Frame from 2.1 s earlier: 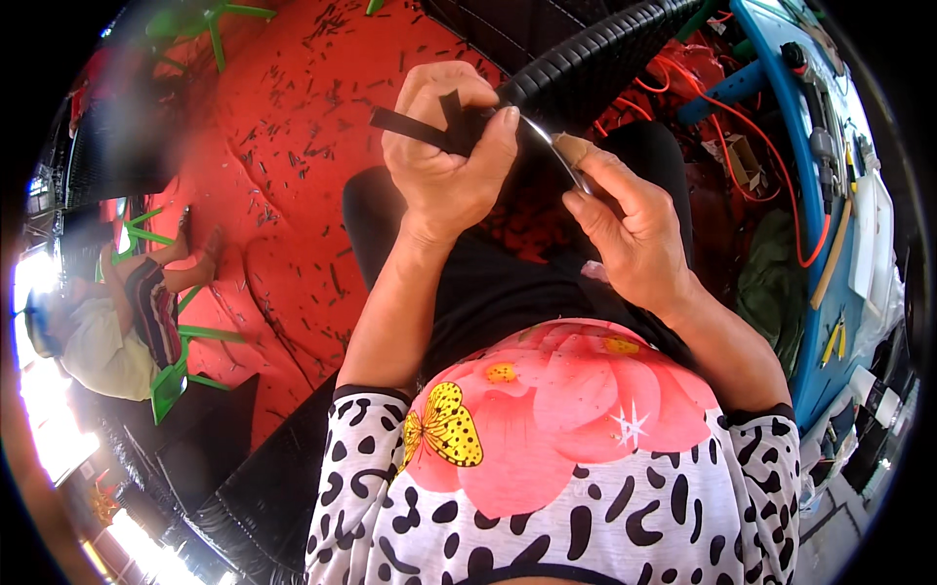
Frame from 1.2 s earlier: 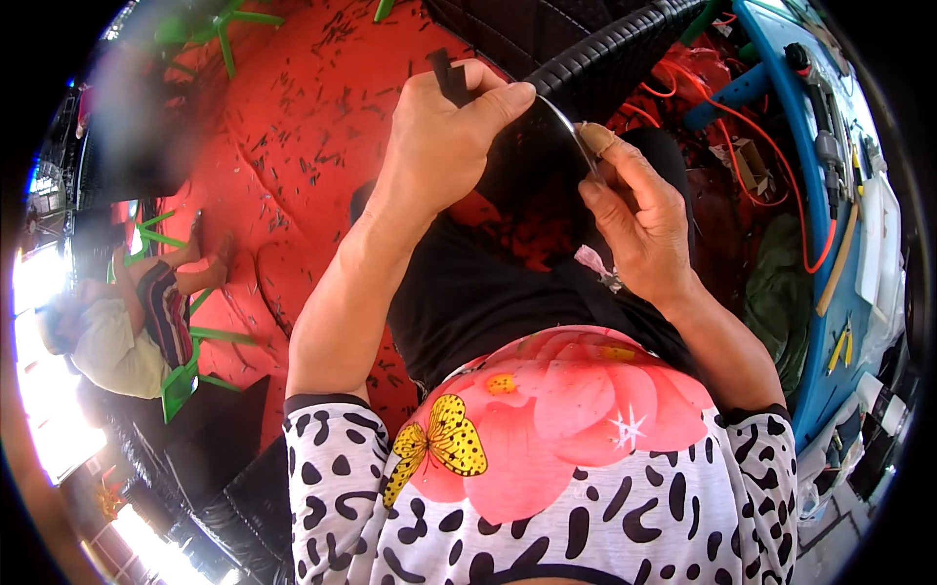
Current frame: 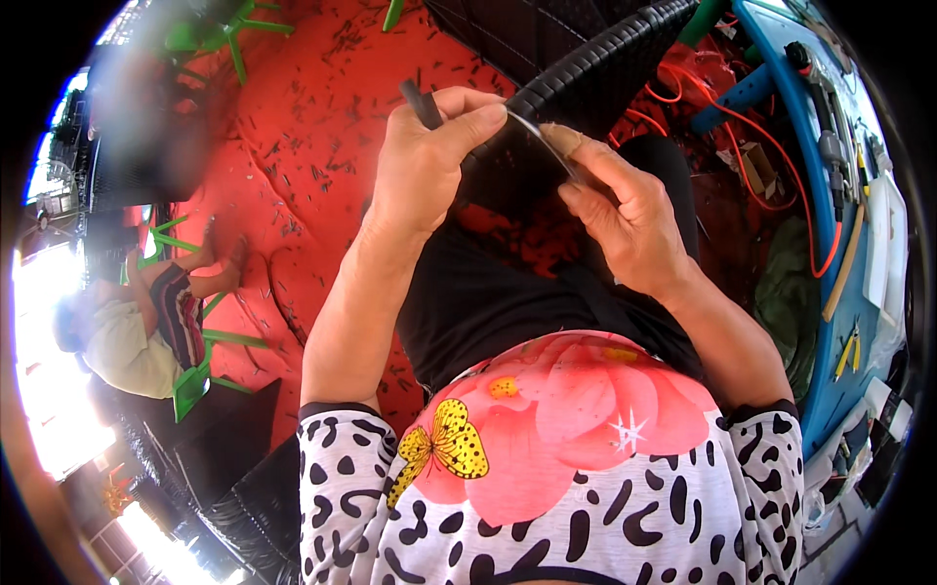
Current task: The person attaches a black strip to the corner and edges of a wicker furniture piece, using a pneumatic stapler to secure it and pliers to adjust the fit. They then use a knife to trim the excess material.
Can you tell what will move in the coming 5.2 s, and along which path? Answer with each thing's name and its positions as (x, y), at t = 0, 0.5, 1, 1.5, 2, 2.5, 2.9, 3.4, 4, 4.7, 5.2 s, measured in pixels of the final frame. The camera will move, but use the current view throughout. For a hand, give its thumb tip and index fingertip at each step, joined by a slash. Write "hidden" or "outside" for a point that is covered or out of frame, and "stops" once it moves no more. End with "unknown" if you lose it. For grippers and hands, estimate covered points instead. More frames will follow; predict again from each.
black wicker furniture piece: (586, 73) (585, 75) (587, 71) (587, 69) (592, 77) (591, 83) (594, 85) (597, 81) (605, 76) (612, 73) (616, 73)
curved metal blade tool with ribbon: (556, 152) (555, 145) (571, 141) (564, 144) (578, 151) (574, 157) (576, 161) (580, 154) (582, 146) (681, 151) (651, 153)
left hand: (493, 104)/(507, 104) (492, 110)/(505, 92) (427, 142)/(493, 91) (531, 79)/(535, 105) (536, 77)/(541, 110) (535, 78)/(540, 111) (539, 88)/(527, 117) (546, 85)/(540, 115) (553, 79)/(535, 108) (577, 78)/(553, 84) (574, 73)/(557, 77)
right hand: (571, 184)/(552, 134) (560, 181)/(544, 129) (573, 169)/(568, 122) (564, 173)/(559, 122) (582, 180)/(578, 131) (581, 185)/(575, 135) (582, 190)/(577, 137) (582, 187)/(582, 136) (589, 179)/(586, 127) (671, 170)/(681, 133) (645, 174)/(653, 143)

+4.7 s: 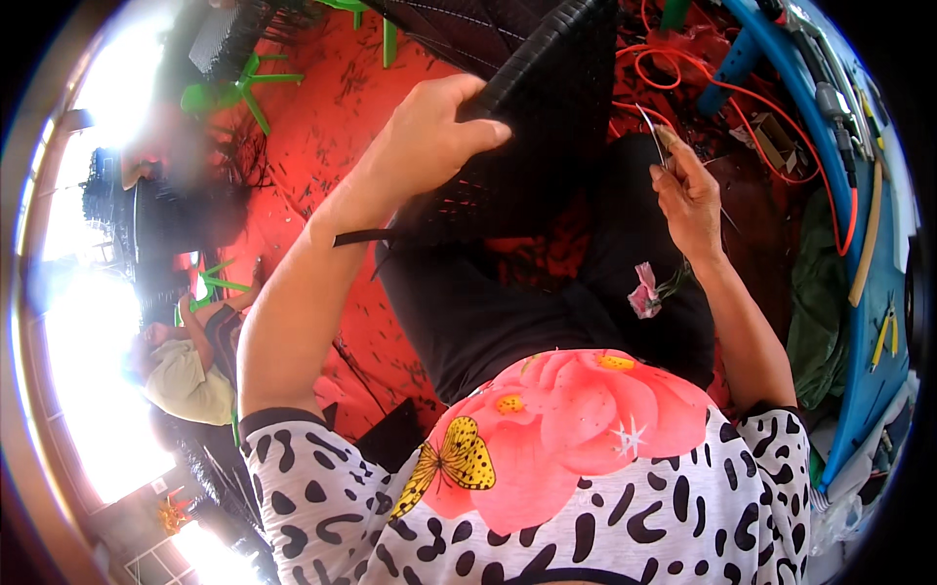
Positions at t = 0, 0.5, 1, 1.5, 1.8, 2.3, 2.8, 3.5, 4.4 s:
black wicker furniture piece: (545, 91) (555, 86) (561, 75) (567, 66) (569, 63) (572, 65) (574, 63) (562, 59) (566, 98)
curved metal blade tool with ribbon: (657, 145) (632, 153) (620, 152) (618, 152) (614, 133) (587, 122) (584, 114) (662, 52) hidden
left hand: (507, 109)/(493, 117) (508, 102)/(499, 107) (520, 87)/(496, 93) (534, 69)/(505, 80) (538, 67)/(519, 68) (549, 70)/(507, 77) (556, 42)/(535, 77) (555, 59)/(536, 67) (560, 70)/(553, 69)
right hand: (651, 168)/(654, 126) (630, 176)/(633, 142) (621, 174)/(622, 141) (620, 177)/(622, 145) (619, 169)/(620, 122) (594, 145)/(583, 94) (589, 139)/(576, 90) (652, 71)/(642, 43) outside

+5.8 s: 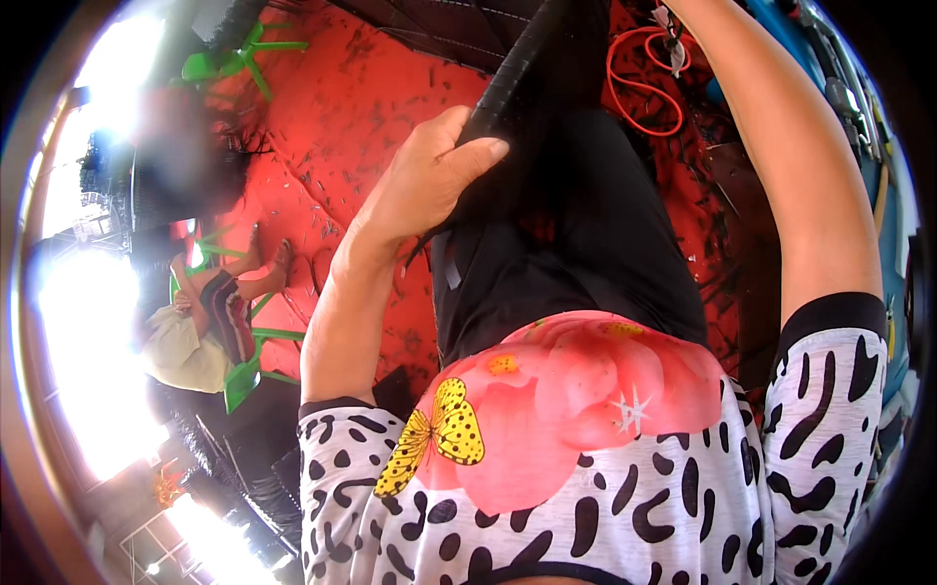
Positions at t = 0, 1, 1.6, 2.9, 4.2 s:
black wicker furniture piece: (536, 76) (541, 46) (550, 40) (689, 79) (627, 61)
curved metal blade tool with ribbon: hidden outside outside (763, 202) (751, 175)
left hand: (501, 143)/(501, 133) (487, 123)/(494, 127) (484, 110)/(514, 101) (715, 199)/(712, 133) (706, 176)/(676, 110)
right hand: outside outside outside (773, 243)/(761, 183) (765, 210)/(742, 156)

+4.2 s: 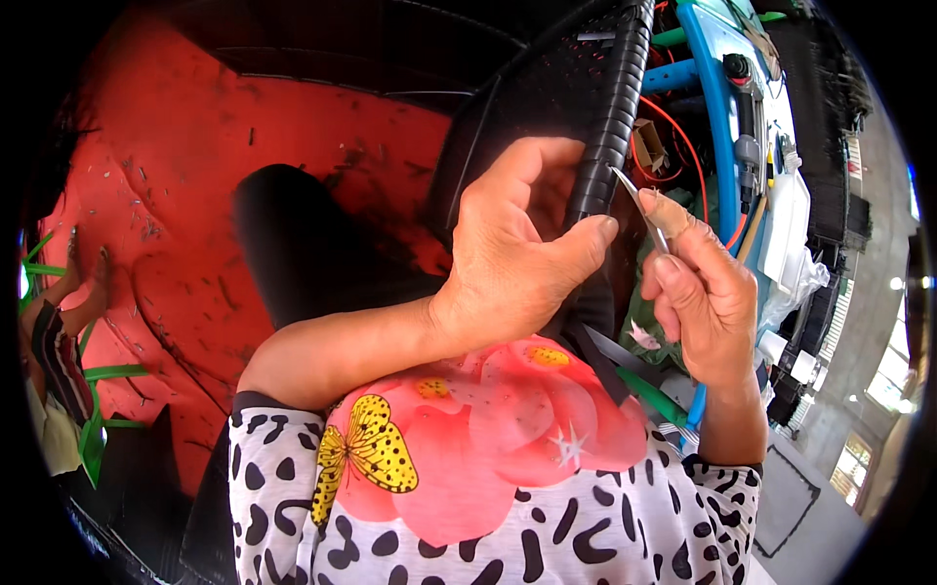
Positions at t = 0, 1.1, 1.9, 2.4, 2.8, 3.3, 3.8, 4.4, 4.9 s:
black wicker furniture piece: (556, 91) (535, 89) (530, 80) (536, 78) (559, 70) stops
curved metal blade tool with ribbon: (650, 225) (630, 219) (634, 213) (635, 200) (635, 201) (640, 206) (642, 196) stops
left hand: (610, 225)/(589, 150) (590, 200)/(571, 139) (599, 183)/(581, 135) (592, 154)/(588, 133) (593, 126)/(598, 133) (588, 123)/(598, 132) (598, 123)/(600, 140) stops
right hand: (659, 259)/(643, 205) (641, 228)/(619, 165) (644, 217)/(619, 155) (628, 222)/(627, 152) (629, 218)/(636, 150) (633, 232)/(639, 165) (639, 218)/(640, 156) (636, 223)/(640, 158) (640, 227)/(633, 159)

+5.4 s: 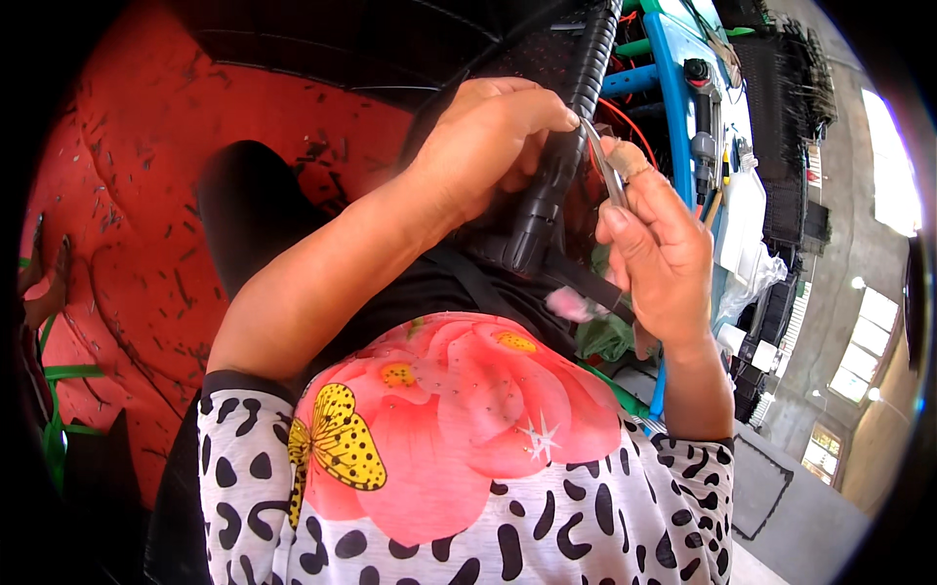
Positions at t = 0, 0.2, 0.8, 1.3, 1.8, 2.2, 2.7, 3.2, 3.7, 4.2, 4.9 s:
curved metal blade tool with ribbon: (612, 181) (607, 182) (604, 166) (616, 193) (609, 152) (607, 206) (603, 206) (598, 182) (604, 176) (610, 196) (607, 188)
left hand: (559, 102)/(558, 126) (550, 100)/(557, 125) (591, 133)/(581, 126) (596, 142)/(587, 133) (585, 111)/(577, 108) (577, 112)/(574, 122) (559, 114)/(562, 124) (540, 104)/(558, 113) (583, 126)/(584, 123) (583, 147)/(583, 133) (582, 147)/(583, 135)
right hand: (611, 204)/(606, 146) (605, 209)/(606, 145) (624, 205)/(609, 146) (616, 204)/(619, 154) (600, 168)/(603, 119) (600, 239)/(612, 187) (599, 228)/(607, 173) (603, 204)/(600, 142) (600, 197)/(605, 147) (604, 215)/(610, 162) (599, 207)/(611, 153)

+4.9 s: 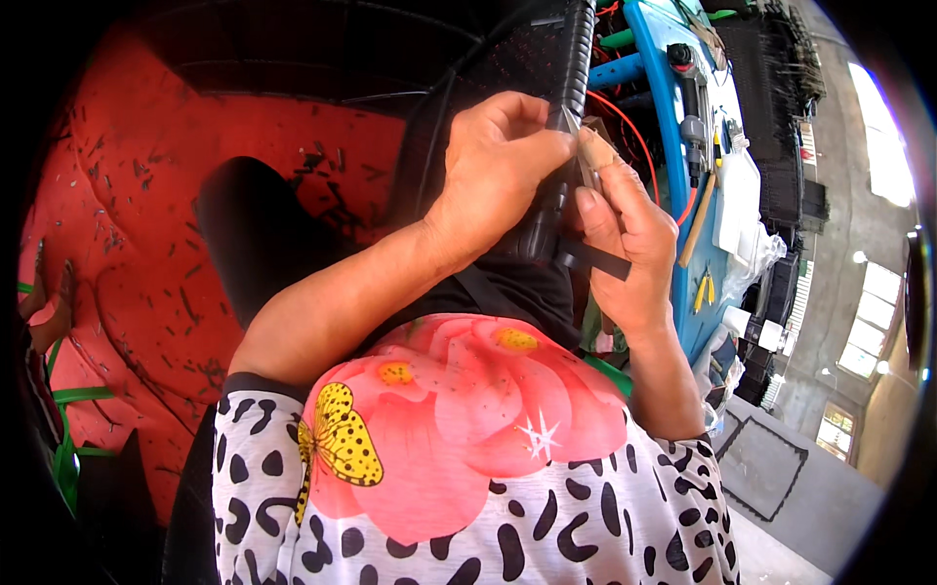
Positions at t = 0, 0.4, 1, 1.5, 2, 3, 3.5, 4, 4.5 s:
black wicker furniture piece: (512, 64) (508, 67) (512, 69) (511, 70) (514, 69) (525, 52) (514, 40) (486, 27) (461, 22)
curved metal blade tool with ribbon: (587, 170) (591, 169) (601, 179) (600, 178) (595, 172) (596, 190) (584, 197) (569, 187) (710, 169)
left hand: (559, 131)/(561, 121) (558, 136)/(558, 123) (566, 143)/(563, 126) (563, 145)/(561, 129) (568, 139)/(568, 129) (552, 103)/(548, 117) (564, 106)/(543, 116) (549, 81)/(525, 108) (512, 97)/(488, 98)
right hand: (581, 188)/(589, 135) (588, 189)/(596, 133) (597, 200)/(597, 144) (595, 201)/(594, 152) (586, 191)/(593, 139) (594, 213)/(601, 165) (582, 215)/(585, 174) (571, 211)/(574, 170) (704, 176)/(719, 165)

